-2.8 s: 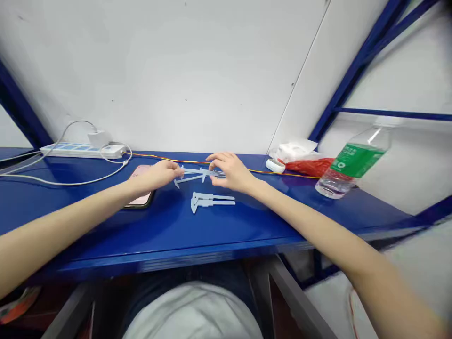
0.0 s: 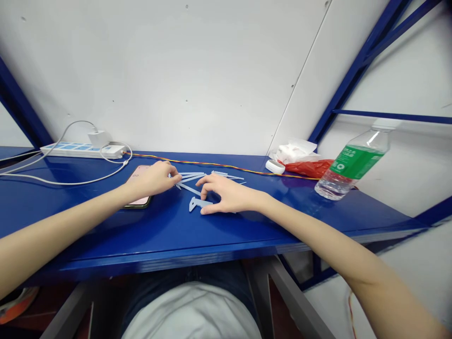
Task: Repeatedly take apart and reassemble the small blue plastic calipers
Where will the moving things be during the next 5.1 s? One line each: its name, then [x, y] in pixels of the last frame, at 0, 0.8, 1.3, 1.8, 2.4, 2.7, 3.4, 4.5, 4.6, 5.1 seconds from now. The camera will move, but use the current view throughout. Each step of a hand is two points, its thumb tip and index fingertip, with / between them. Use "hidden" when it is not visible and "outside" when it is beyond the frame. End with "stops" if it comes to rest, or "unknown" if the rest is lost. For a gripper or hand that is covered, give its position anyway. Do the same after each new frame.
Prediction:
left hand: [180, 175]/[175, 183] [176, 168]/[170, 177] [183, 186]/[181, 181] [178, 175]/[175, 179] stops
right hand: [202, 212]/[205, 205] [224, 179]/[224, 177] [227, 189]/[224, 182] [218, 185]/[218, 180] [225, 177]/[224, 180] [226, 177]/[227, 182] [221, 171]/[220, 175] [218, 169]/[217, 175] stops

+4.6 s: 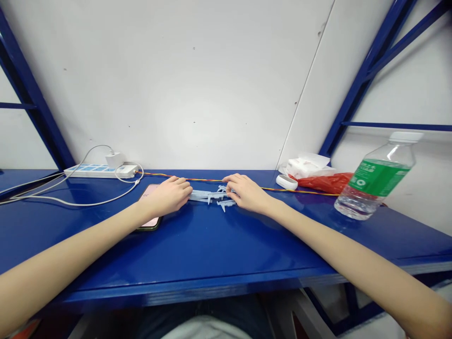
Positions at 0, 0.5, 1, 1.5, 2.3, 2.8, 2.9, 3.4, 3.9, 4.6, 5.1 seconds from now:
left hand: [189, 195]/[186, 197] [188, 195]/[185, 197] [188, 196]/[185, 198] [184, 195]/[181, 195] [212, 225]/[207, 201] [210, 216]/[203, 193] [207, 211]/[201, 189] [187, 199]/[186, 204] [191, 197]/[188, 200] [191, 195]/[186, 195] [193, 195]/[188, 195]
right hand: [228, 191]/[228, 197] [227, 191]/[228, 197] [228, 193]/[227, 198] [241, 187]/[240, 189] [220, 218]/[220, 191] [216, 203]/[222, 182] [217, 199]/[224, 180] [228, 191]/[230, 190] [234, 189]/[234, 193] [223, 197]/[222, 194] [223, 198]/[222, 196]

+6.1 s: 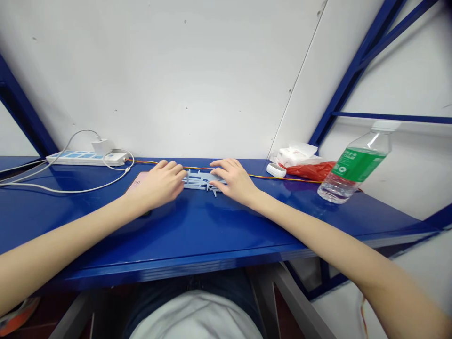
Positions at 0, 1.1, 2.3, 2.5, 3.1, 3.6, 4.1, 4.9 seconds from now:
small blue plastic caliper: [199, 176] [197, 178] [207, 204] stops
left hand: [183, 180]/[183, 180] [179, 179]/[181, 178] [178, 182]/[176, 186] [179, 183]/[176, 185] [181, 180]/[178, 181] [182, 177]/[178, 179] [189, 181]/[184, 183] [193, 189]/[188, 186]
right hand: [209, 181]/[211, 178] [208, 182]/[208, 180] [220, 189]/[219, 189] [220, 190]/[221, 190] [220, 184]/[220, 182] [219, 181]/[219, 179] [210, 188]/[210, 185] [209, 185]/[210, 181]

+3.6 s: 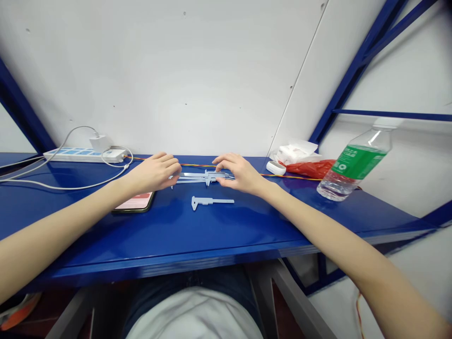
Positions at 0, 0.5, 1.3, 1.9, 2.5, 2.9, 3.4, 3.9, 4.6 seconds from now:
small blue plastic caliper: [201, 175] [200, 179] [202, 177] [201, 182] [200, 179] [204, 181] [204, 189] [204, 194] [204, 194]
left hand: [180, 174]/[177, 175] [187, 178]/[183, 180] [191, 186]/[186, 182] [193, 184]/[192, 182] [182, 180]/[185, 179] [192, 189]/[188, 192] [184, 186]/[184, 184] [174, 181]/[172, 186] [176, 181]/[174, 181]
right hand: [218, 178]/[218, 176] [209, 184]/[208, 181] [208, 181]/[208, 178] [203, 187]/[203, 184] [204, 183]/[205, 182] [202, 186]/[207, 184] [201, 195]/[208, 193] [215, 180]/[213, 178] [217, 178]/[215, 177]

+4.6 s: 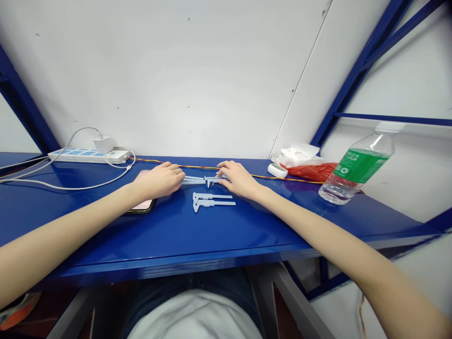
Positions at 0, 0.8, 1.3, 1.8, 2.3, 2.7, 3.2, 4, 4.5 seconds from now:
small blue plastic caliper: [199, 179] [200, 176] [205, 182] [204, 179] [205, 184] [205, 182] [208, 185] [207, 192] [209, 193]
left hand: [180, 183]/[178, 183] [183, 176]/[180, 177] [194, 183]/[189, 185] [192, 188]/[185, 184] [194, 187]/[192, 186] [185, 184]/[190, 184] [193, 191]/[191, 193] [180, 184]/[179, 183] [177, 186]/[178, 188]
right hand: [220, 180]/[218, 179] [218, 177]/[216, 176] [207, 186]/[206, 182] [212, 183]/[212, 181] [208, 188]/[208, 185] [208, 187]/[209, 185] [209, 189]/[212, 186] [213, 190]/[214, 194] [223, 183]/[224, 182]

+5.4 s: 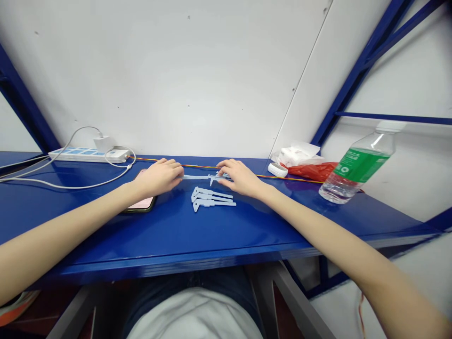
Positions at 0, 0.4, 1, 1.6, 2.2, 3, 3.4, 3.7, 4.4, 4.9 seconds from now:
small blue plastic caliper: [198, 177] [199, 174] [203, 179] [205, 177] [203, 184] [210, 181] [208, 187] [207, 188] stops
left hand: [181, 178]/[179, 180] [182, 174]/[180, 176] [194, 180]/[189, 181] [197, 186]/[189, 183] [188, 186]/[191, 185] [189, 185]/[189, 181] [186, 185]/[185, 177] [186, 185]/[187, 179] [181, 182]/[179, 185] [182, 180]/[179, 182]
right hand: [219, 180]/[219, 180] [217, 177]/[217, 176] [207, 185]/[208, 179] [208, 182]/[211, 179] [206, 185]/[207, 183] [210, 187]/[215, 185] [207, 188]/[211, 189] [209, 186]/[208, 189] [225, 176]/[228, 175] [224, 179]/[222, 180]

